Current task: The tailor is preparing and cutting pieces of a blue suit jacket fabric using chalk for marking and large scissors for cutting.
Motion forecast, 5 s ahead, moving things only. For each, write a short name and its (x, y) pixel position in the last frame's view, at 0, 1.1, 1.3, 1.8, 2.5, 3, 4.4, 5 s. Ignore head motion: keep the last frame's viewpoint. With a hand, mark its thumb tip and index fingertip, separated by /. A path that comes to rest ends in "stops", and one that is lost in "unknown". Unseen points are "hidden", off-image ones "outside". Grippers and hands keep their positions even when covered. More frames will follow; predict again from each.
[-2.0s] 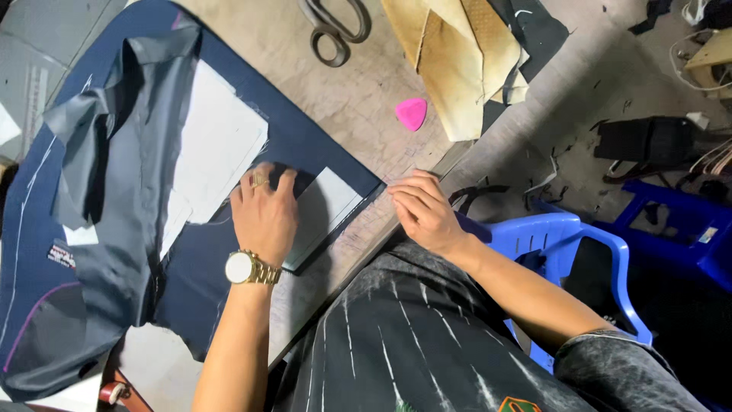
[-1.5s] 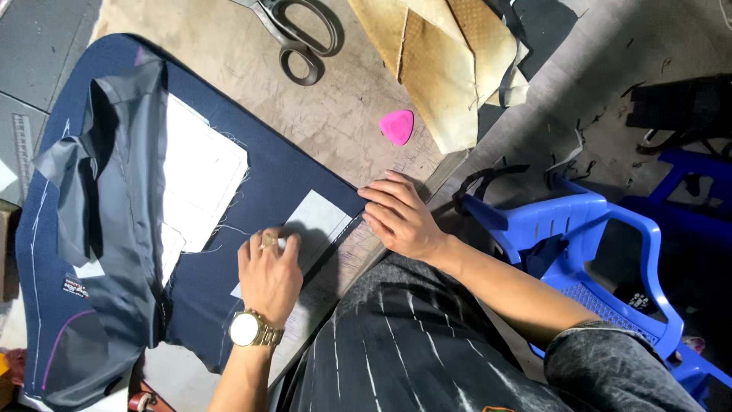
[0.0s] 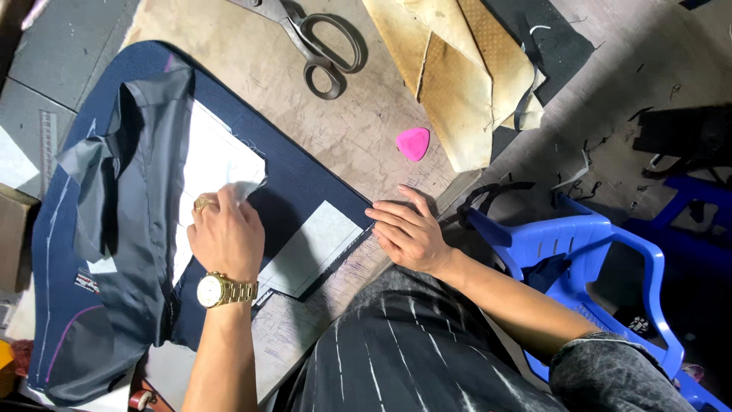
pink tailor's chalk: (413, 143) (413, 143) (413, 143) (413, 143) (413, 143) (413, 143) (408, 196) (394, 266)
left hand: (239, 210)/(234, 197) (226, 291)/(231, 272) (200, 311)/(205, 295) (208, 342)/(207, 325) (215, 342)/(213, 330) (220, 337)/(223, 327) (334, 296)/(333, 286) (403, 263)/(399, 263)
right hand: (373, 227)/(371, 226) (344, 225)/(338, 223) (300, 253)/(294, 253) (248, 305)/(233, 304) (267, 316)/(256, 315) (336, 256)/(329, 253) (397, 212)/(397, 200) (365, 246)/(368, 241)

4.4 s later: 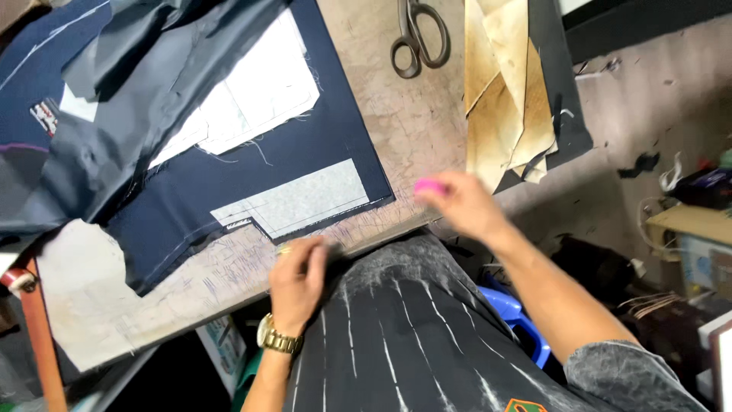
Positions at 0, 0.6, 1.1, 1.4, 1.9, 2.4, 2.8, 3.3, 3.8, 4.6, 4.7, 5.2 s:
pink tailor's chalk: (430, 188) (391, 242) (378, 215) (376, 212) (376, 210) (327, 254) (272, 256) (269, 253) (267, 253) (238, 232) (238, 229) (245, 240)
left hand: (321, 248)/(325, 238) (403, 241)/(398, 241) (386, 209)/(366, 217) (383, 206)/(366, 213) (384, 203)/(367, 208) (334, 248)/(316, 260) (281, 249)/(261, 257) (280, 245)/(259, 251) (274, 245)/(258, 253) (251, 233)/(231, 222) (248, 232)/(231, 219) (257, 242)/(239, 229)
right hand: (416, 195)/(418, 187) (380, 211)/(380, 209) (371, 194)/(377, 191) (370, 197)/(377, 191) (372, 199)/(379, 190) (326, 208)/(335, 203) (267, 237)/(275, 229) (267, 235)/(276, 226) (264, 243)/(271, 227) (248, 217)/(257, 216) stops

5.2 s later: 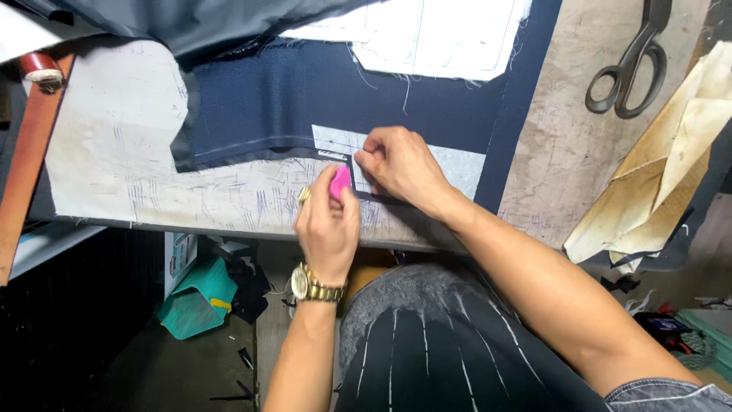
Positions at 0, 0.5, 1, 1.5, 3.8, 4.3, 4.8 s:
pink tailor's chalk: (340, 182) (348, 192) (344, 232) (499, 209) (549, 209) hidden hidden
large tailor's scissors: (644, 37) (644, 37) (644, 37) (644, 37) (620, 79) (473, 147) (343, 208)
navy jacket panel with grey lining: (349, 51) (349, 51) (349, 51) (349, 51) outside outside outside
left hand: (344, 190)/(336, 165) (349, 201)/(344, 179) (338, 243)/(326, 219) (339, 234)/(353, 217) outside (308, 117)/(333, 118) (287, 162)/(293, 164)
right hand: (360, 156)/(362, 162) (360, 184)/(366, 189) (381, 221)/(373, 222) (499, 211)/(496, 209) (617, 97)/(620, 83) unknown

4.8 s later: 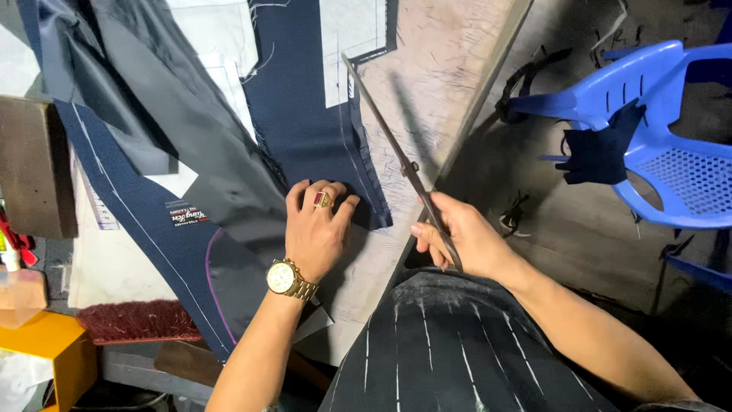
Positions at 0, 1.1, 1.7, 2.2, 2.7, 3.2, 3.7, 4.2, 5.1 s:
large tailor's scissors: (407, 169) (419, 276) (410, 271) (408, 269) (401, 258) (400, 258) (395, 260) (383, 248) (376, 236)
navy jacket panel with grey lining: (223, 126) (234, 148) (224, 154) (222, 154) (231, 151) (234, 152) (228, 150) (229, 154) (227, 144)
left hand: (350, 206)/(354, 201) (362, 213)/(371, 209) (360, 217)/(369, 213) (361, 218)/(370, 213) (359, 217)/(369, 214) (361, 215)/(370, 214) (358, 221)/(358, 220) (354, 225)/(355, 224) (343, 227)/(346, 226)
right hand: (418, 229)/(415, 199) (434, 326)/(425, 313) (410, 317)/(413, 301) (408, 320)/(410, 308) (394, 304)/(399, 304) (392, 302)/(402, 292) (395, 308)/(393, 290) (371, 293)/(374, 283) (365, 283)/(365, 277)

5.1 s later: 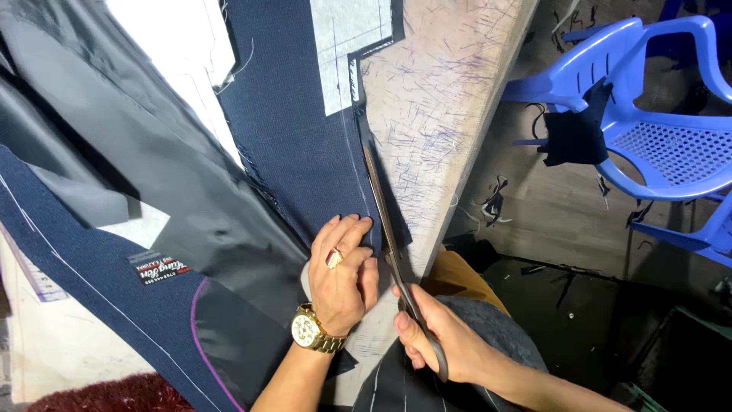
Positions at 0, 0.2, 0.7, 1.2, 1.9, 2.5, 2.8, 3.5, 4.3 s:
large tailor's scissors: (393, 256) (390, 244) (385, 243) (386, 246) (381, 237) (379, 219) (376, 216) (373, 216) (367, 202)
navy jacket panel with grey lining: (206, 172) (208, 172) (208, 167) (204, 172) (192, 160) (184, 156) (188, 149) (201, 142) (204, 140)
left hand: (365, 256)/(367, 254) (362, 256)/(366, 255) (358, 256)/(362, 255) (355, 258)/(360, 256) (331, 265)/(336, 260) (328, 259)/(337, 253) (329, 259)/(337, 253) (329, 259)/(336, 253) (317, 261)/(322, 255)
right hand: (395, 318)/(386, 305) (383, 304)/(379, 291) (374, 303)/(376, 290) (373, 307)/(376, 296) (379, 297)/(368, 287) (366, 286)/(359, 275) (360, 286)/(357, 278) (353, 281)/(358, 285) (343, 259)/(348, 267)

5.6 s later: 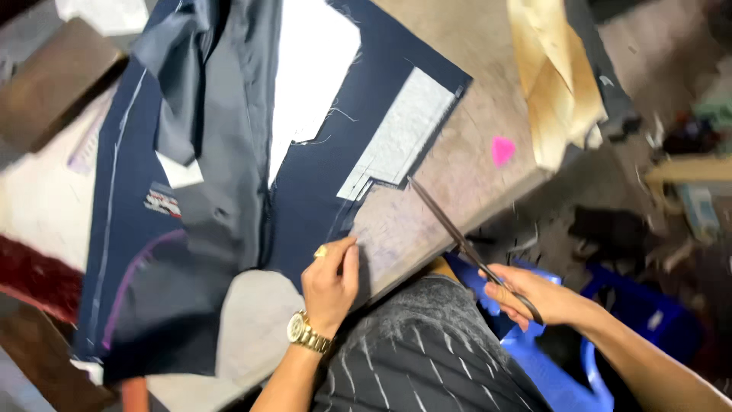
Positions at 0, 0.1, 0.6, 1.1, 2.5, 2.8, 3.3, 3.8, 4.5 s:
large tailor's scissors: (463, 244) (471, 236) (463, 206) (458, 207) (453, 203) (452, 203) (455, 201) (469, 200) (457, 185)
navy jacket panel with grey lining: (252, 166) (252, 166) (255, 185) (263, 194) (261, 188) (260, 191) (259, 188) (254, 178) (254, 179)
left hand: (352, 247)/(355, 240) (368, 230)/(371, 224) (390, 197)/(394, 199) (389, 192)/(395, 193) (388, 191)/(393, 193) (388, 192)/(394, 194) (388, 194)/(394, 195) (391, 204)/(395, 204) (390, 203)/(395, 203)
right hand: (484, 287)/(483, 296) (498, 274)/(506, 287) (504, 230)/(496, 229) (496, 226)/(483, 225) (489, 227)/(501, 229) (489, 228)/(499, 229) (493, 223)/(508, 227) (508, 218)/(503, 227) (499, 200)/(510, 202)

